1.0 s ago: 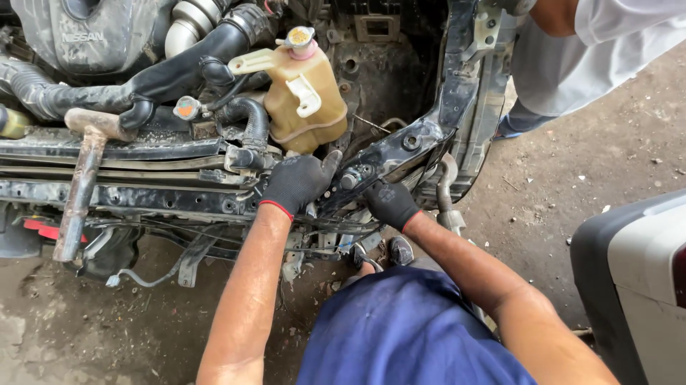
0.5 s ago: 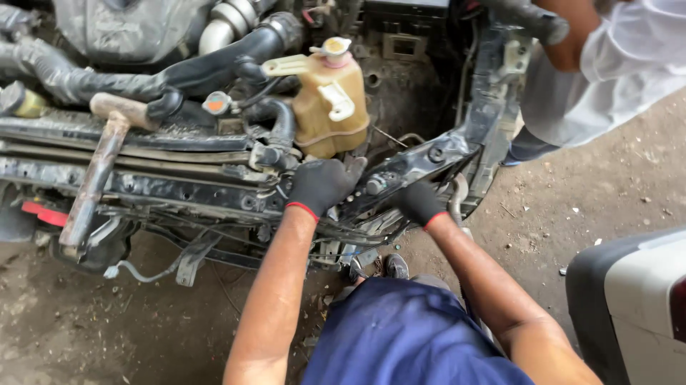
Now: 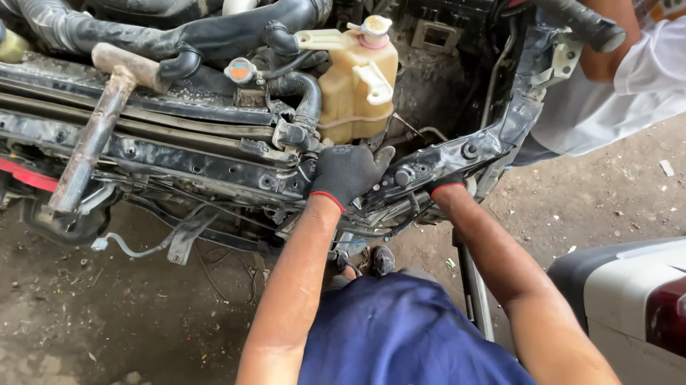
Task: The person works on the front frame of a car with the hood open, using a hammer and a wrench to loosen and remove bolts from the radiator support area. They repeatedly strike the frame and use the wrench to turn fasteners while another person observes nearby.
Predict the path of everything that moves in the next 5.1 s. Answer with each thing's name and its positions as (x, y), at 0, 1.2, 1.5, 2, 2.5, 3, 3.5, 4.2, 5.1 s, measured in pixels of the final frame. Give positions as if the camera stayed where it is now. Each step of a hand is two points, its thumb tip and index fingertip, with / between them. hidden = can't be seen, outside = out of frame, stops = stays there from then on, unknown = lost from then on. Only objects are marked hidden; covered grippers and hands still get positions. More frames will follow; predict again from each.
yellow-handled screwdriver: (413, 129) (390, 124) (386, 151) (390, 191) (393, 234) (384, 228) (382, 219) (398, 199) (402, 135)
left hand: (390, 151)/(360, 169) (382, 152)/(355, 165) (392, 154)/(360, 174) (393, 154)/(361, 175) (403, 164)/(368, 173) (401, 161)/(366, 172) (403, 156)/(368, 169) (405, 156)/(372, 171) (406, 150)/(373, 164)
right hand: (391, 181)/(395, 169) (388, 133)/(390, 121) (393, 138)/(395, 128) (420, 153)/(416, 146) (392, 231)/(388, 220) (389, 204)/(387, 190) (386, 227)/(377, 206) (391, 198)/(397, 187) (392, 159)/(391, 156)

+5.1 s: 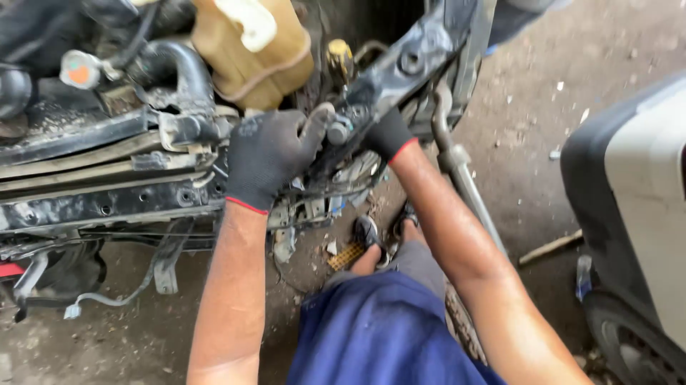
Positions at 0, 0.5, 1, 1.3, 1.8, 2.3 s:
yellow-handled screwdriver: (342, 66) (330, 64) (350, 64) (349, 66) (360, 134) (371, 207)
left hand: (326, 96)/(299, 126) (321, 100)/(291, 132) (321, 103)/(299, 136) (319, 109)/(300, 136) (319, 112)/(297, 140) (326, 107)/(309, 134)
right hand: (340, 101)/(339, 98) (346, 114)/(340, 109) (340, 106)/(339, 102) (345, 99)/(347, 96) (364, 150)/(369, 146) (376, 234)/(370, 230)

